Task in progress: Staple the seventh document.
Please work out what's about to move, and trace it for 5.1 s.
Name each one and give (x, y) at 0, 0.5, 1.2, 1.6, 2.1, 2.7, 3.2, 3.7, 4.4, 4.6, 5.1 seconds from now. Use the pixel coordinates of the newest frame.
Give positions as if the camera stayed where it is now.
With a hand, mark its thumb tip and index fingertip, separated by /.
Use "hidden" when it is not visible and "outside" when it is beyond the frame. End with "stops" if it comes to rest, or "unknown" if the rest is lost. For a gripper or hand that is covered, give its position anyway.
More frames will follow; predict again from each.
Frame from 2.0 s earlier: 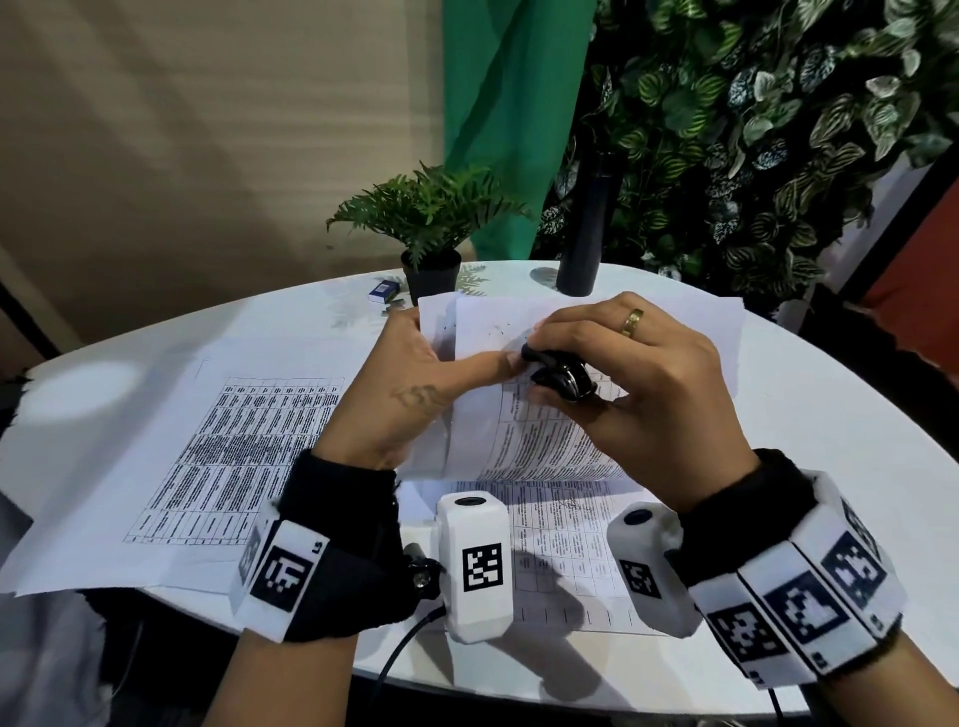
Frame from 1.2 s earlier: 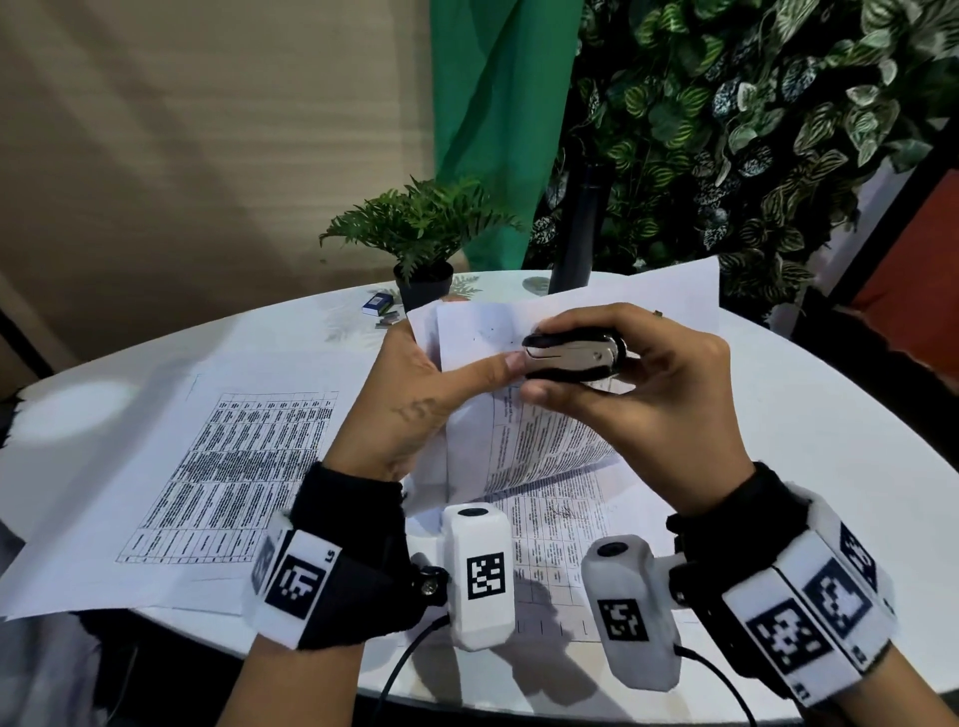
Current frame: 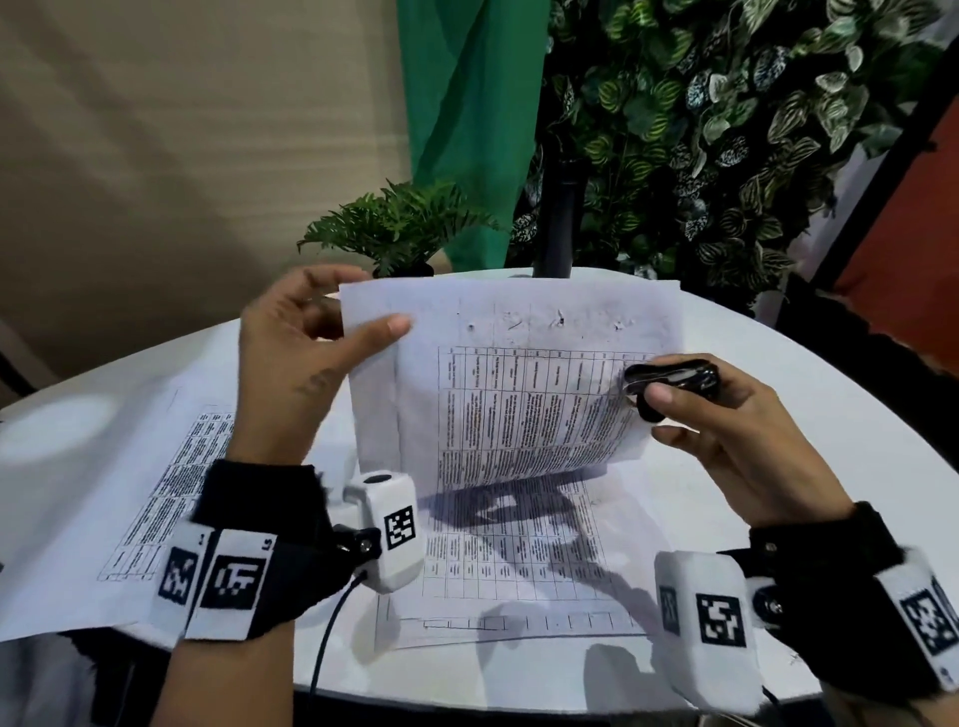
black staple remover: (670, 384) (671, 387) (543, 350) (538, 361) (557, 334) (563, 332) (579, 310) (580, 294) (619, 319) (626, 394) (679, 345)
printed paper document: (512, 387) (530, 391) (517, 401) (510, 403) (518, 391) (522, 394) (530, 392) (525, 389) (540, 369) (546, 364) (545, 340)
left hand: (414, 318)/(370, 274) (520, 357)/(510, 315) (531, 342)/(508, 345) (524, 354)/(512, 347) (527, 342)/(524, 327) (518, 334)/(538, 321) (532, 332)/(530, 326) (551, 313)/(539, 319) (542, 300)/(513, 310) (525, 298)/(504, 312) (517, 271)/(503, 279)
right hand: (673, 411)/(645, 368) (680, 418)/(645, 372) (516, 369)/(524, 306) (522, 360)/(510, 321) (514, 356)/(527, 306) (511, 355)/(535, 310) (519, 336)/(550, 291) (511, 306)/(557, 286) (556, 325)/(598, 316) (576, 411)/(606, 393) (651, 380)/(642, 339)

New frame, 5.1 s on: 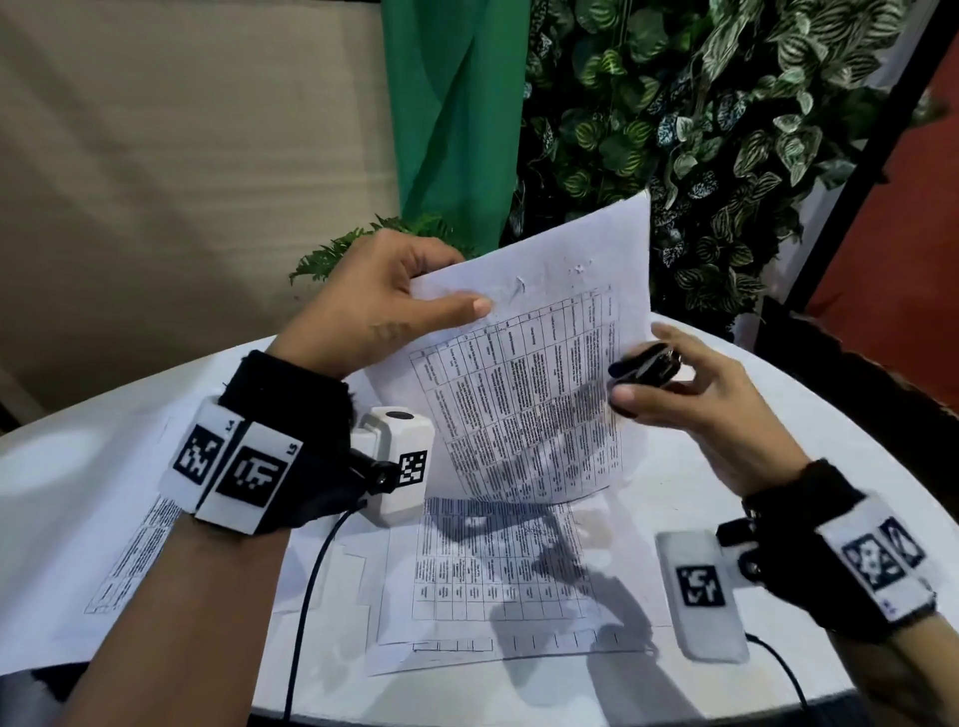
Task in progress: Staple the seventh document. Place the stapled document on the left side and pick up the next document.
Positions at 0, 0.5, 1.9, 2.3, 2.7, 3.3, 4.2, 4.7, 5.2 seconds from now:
black staple remover: (646, 369) (654, 316) (555, 487) (551, 491) (552, 491) (602, 434) (629, 322) (672, 354) (638, 453)
printed paper document: (517, 367) (498, 292) (132, 517) stops
printed paper document: (502, 570) (502, 570) (502, 570) (502, 570) (502, 570) (486, 499) (490, 372) (508, 292) (494, 419)
left hand: (495, 304)/(482, 311) (404, 254)/(377, 186) (375, 396)/(354, 381) (426, 437)/(402, 436) (443, 439)/(408, 422) (410, 423)/(409, 416) (415, 319)/(418, 313) (413, 327)/(412, 300) (468, 391)/(435, 309)
right hand: (619, 402)/(614, 364) (655, 354)/(624, 305) (526, 495)/(550, 497) (522, 500)/(547, 497) (522, 499)/(547, 497) (572, 434)/(586, 430) (632, 328)/(605, 305) (691, 380)/(643, 334) (657, 490)/(614, 438)

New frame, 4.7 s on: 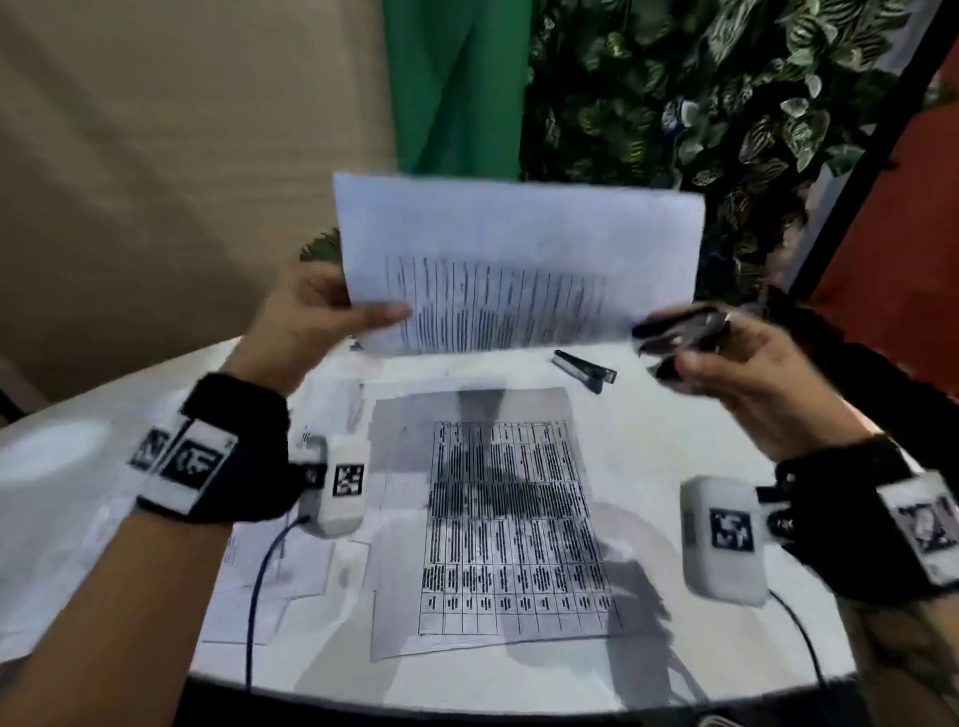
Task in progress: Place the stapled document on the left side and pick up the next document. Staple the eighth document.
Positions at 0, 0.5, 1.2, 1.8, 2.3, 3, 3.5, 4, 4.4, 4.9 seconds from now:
black staple remover: (679, 339) (644, 438) (632, 439) (540, 385) (531, 393) (533, 393) (544, 377) (575, 369) (563, 363) (525, 408)
printed paper document: (517, 273) (504, 397) (513, 414) (492, 422) (493, 425) (487, 426) (491, 419) (497, 414) (494, 417) (490, 419)
left hand: (418, 313)/(416, 286) (474, 377)/(439, 296) (516, 381)/(509, 381) (525, 375)/(511, 380) (517, 373)/(511, 381) (512, 388)/(514, 376) (518, 375)/(517, 364) (524, 357)/(524, 354) (516, 354)/(512, 373) (495, 356)/(485, 387)
right hand: (698, 364)/(649, 320) (663, 475)/(619, 424) (647, 472)/(613, 421) (517, 413)/(518, 349) (517, 408)/(501, 359) (512, 394)/(503, 369) (508, 401)/(520, 350) (513, 355)/(524, 386) (514, 352)/(512, 376) (507, 381)/(504, 371)

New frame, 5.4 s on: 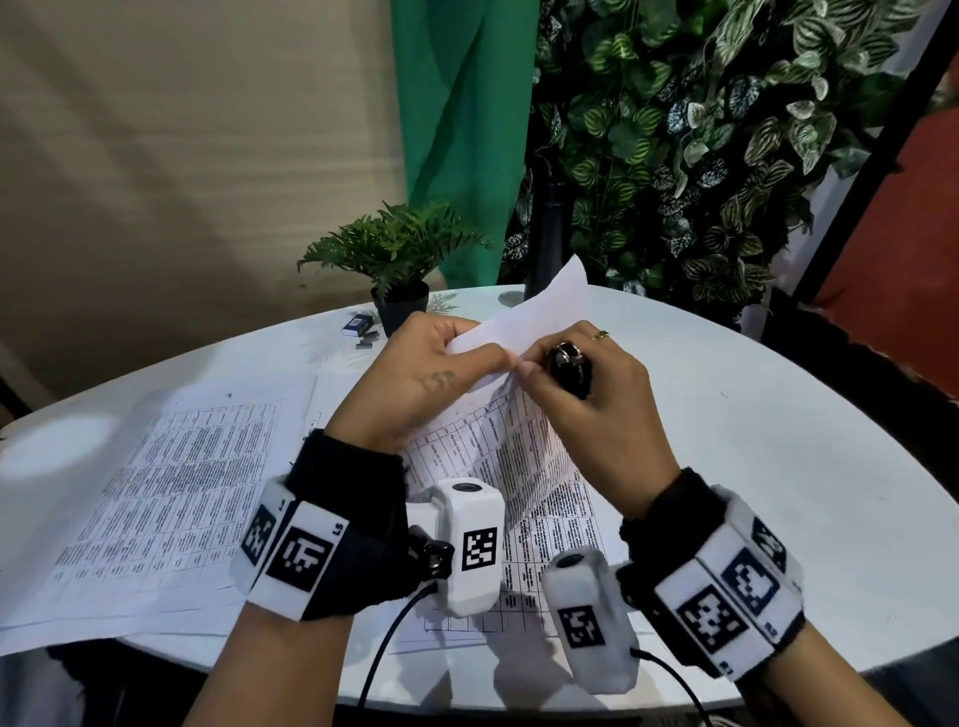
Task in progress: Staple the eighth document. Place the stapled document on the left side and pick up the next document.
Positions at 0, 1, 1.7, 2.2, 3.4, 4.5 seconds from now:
black staple remover: (568, 367) (662, 386) (678, 338) (585, 453) (566, 485) (640, 378)
printed paper document: (502, 417) (527, 412) (485, 336) (177, 461) (166, 501) (166, 501)
printed paper document: (532, 562) (532, 562) (532, 562) (532, 562) (532, 562) (509, 413)
left hand: (522, 355)/(522, 365) (502, 353)/(499, 352) (404, 351)/(399, 325) (143, 387)/(120, 384) (429, 409)/(404, 417) (439, 355)/(445, 337)
right hand: (515, 359)/(518, 370) (609, 386)/(626, 349) (629, 320)/(646, 333) (558, 466)/(563, 472) (551, 498)/(555, 500) (597, 360)/(616, 365)

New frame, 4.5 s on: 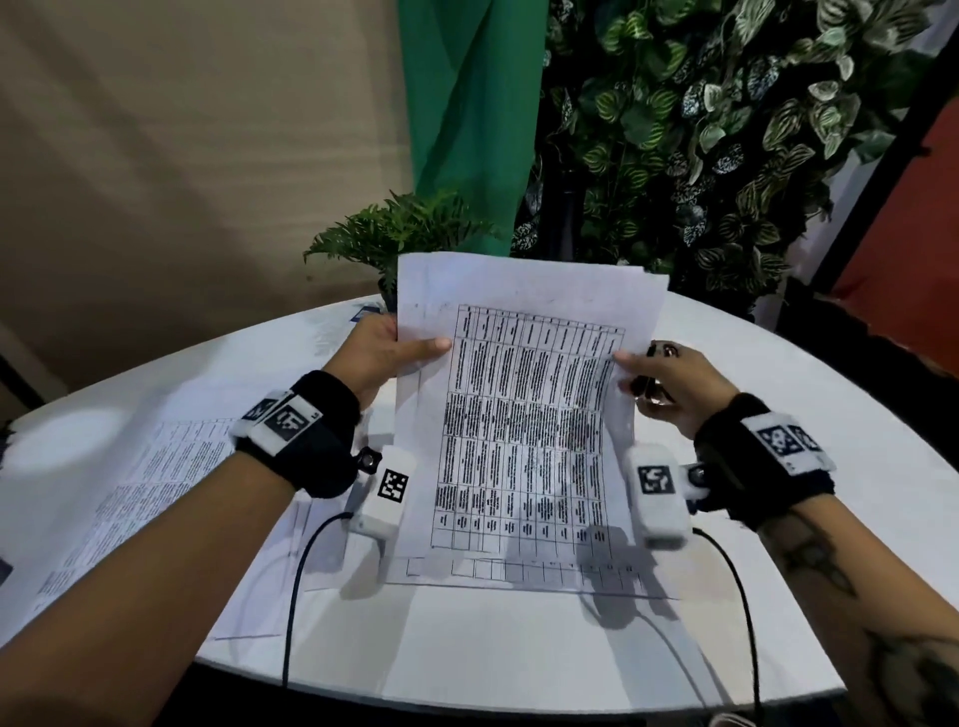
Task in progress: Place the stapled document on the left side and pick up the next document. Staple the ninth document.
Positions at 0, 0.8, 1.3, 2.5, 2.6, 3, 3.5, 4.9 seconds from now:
black staple remover: (655, 372) (781, 228) (701, 427) (636, 385) (598, 378) (568, 377) (564, 387) (607, 377)
printed paper document: (524, 412) hidden (553, 398) (557, 415) (551, 414) (542, 417) (540, 419) (540, 403)
left hand: (447, 348)/(454, 330) (422, 175)/(418, 147) (475, 350)/(394, 269) (546, 372)/(539, 371) (554, 377)/(536, 370) (562, 367)/(550, 371) (551, 392)/(544, 383) (529, 347)/(535, 343)
right hand: (610, 353)/(630, 358) (711, 187)/(726, 187) (645, 412)/(649, 422) (583, 426)/(616, 347) (561, 409)/(575, 342) (552, 403)/(540, 335) (559, 383)/(532, 356) (587, 386)/(590, 358)

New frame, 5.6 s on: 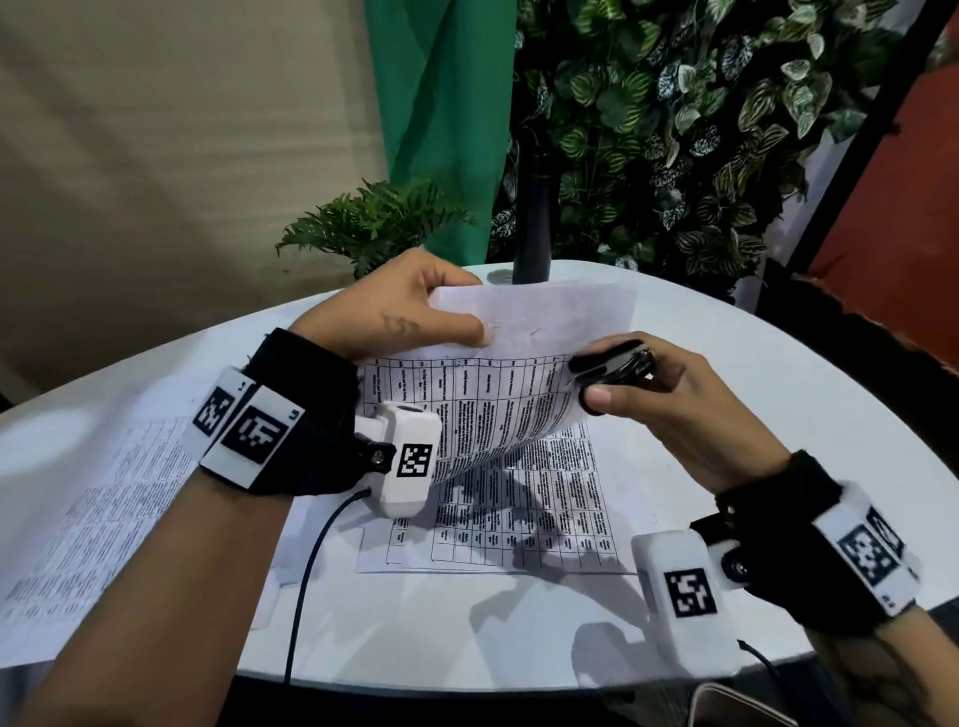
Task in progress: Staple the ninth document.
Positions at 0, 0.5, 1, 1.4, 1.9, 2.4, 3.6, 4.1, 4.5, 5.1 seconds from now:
black staple remover: (611, 369) (623, 348) (554, 353) (556, 361) (539, 377) (556, 357) (592, 346) (600, 316) (625, 402) (624, 363)
printed paper document: (494, 378) (503, 381) (498, 389) (505, 393) (503, 423) (513, 418) (501, 399) (500, 394) (497, 387) (486, 376)
left hand: (496, 342)/(488, 334) (548, 350)/(524, 346) (533, 349)/(539, 347) (530, 371)/(539, 356) (523, 387)/(527, 374) (520, 379)/(526, 367) (540, 338)/(547, 341) (533, 347)/(539, 343) (520, 328)/(520, 328) (521, 330)/(511, 327)
right hand: (599, 403)/(581, 363) (571, 385)/(599, 323) (541, 368)/(524, 313) (548, 358)/(530, 328) (540, 381)/(535, 364) (534, 379)/(536, 348) (540, 343)/(548, 340) (528, 339)/(538, 343) (611, 415)/(632, 425) (556, 381)/(564, 380)

